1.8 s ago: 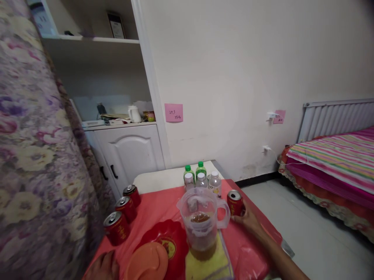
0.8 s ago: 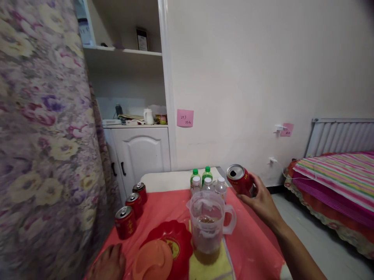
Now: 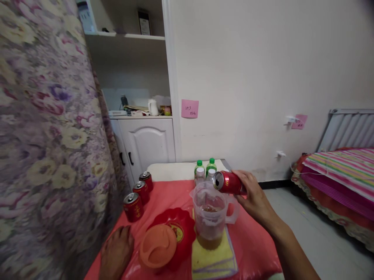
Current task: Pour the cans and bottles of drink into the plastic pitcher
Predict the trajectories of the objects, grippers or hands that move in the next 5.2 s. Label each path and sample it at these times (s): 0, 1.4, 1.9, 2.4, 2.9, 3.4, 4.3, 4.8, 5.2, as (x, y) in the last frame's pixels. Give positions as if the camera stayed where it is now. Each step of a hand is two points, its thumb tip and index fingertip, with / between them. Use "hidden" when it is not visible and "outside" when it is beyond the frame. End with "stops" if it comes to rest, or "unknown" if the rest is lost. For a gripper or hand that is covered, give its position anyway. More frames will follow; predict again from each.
right hand: (239, 192)/(231, 172) (241, 189)/(227, 174) (241, 189)/(228, 174) (243, 189)/(228, 173) (242, 188)/(229, 173) (242, 188)/(229, 174) (241, 187)/(227, 174) stops

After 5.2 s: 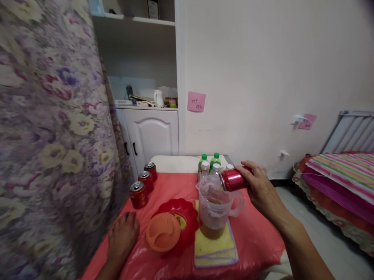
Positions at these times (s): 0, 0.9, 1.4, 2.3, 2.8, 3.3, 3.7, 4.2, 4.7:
red drink can: (233, 180) (233, 170) (230, 170) (218, 181) (217, 181) (224, 181) (224, 182) (225, 184) (227, 183)
right hand: (250, 179)/(235, 167) (250, 168)/(233, 157) (248, 167)/(228, 158) (225, 175)/(212, 169) (227, 176)/(212, 170) (236, 176)/(219, 169) (238, 178)/(220, 170) (241, 179)/(222, 171) (244, 181)/(224, 171)

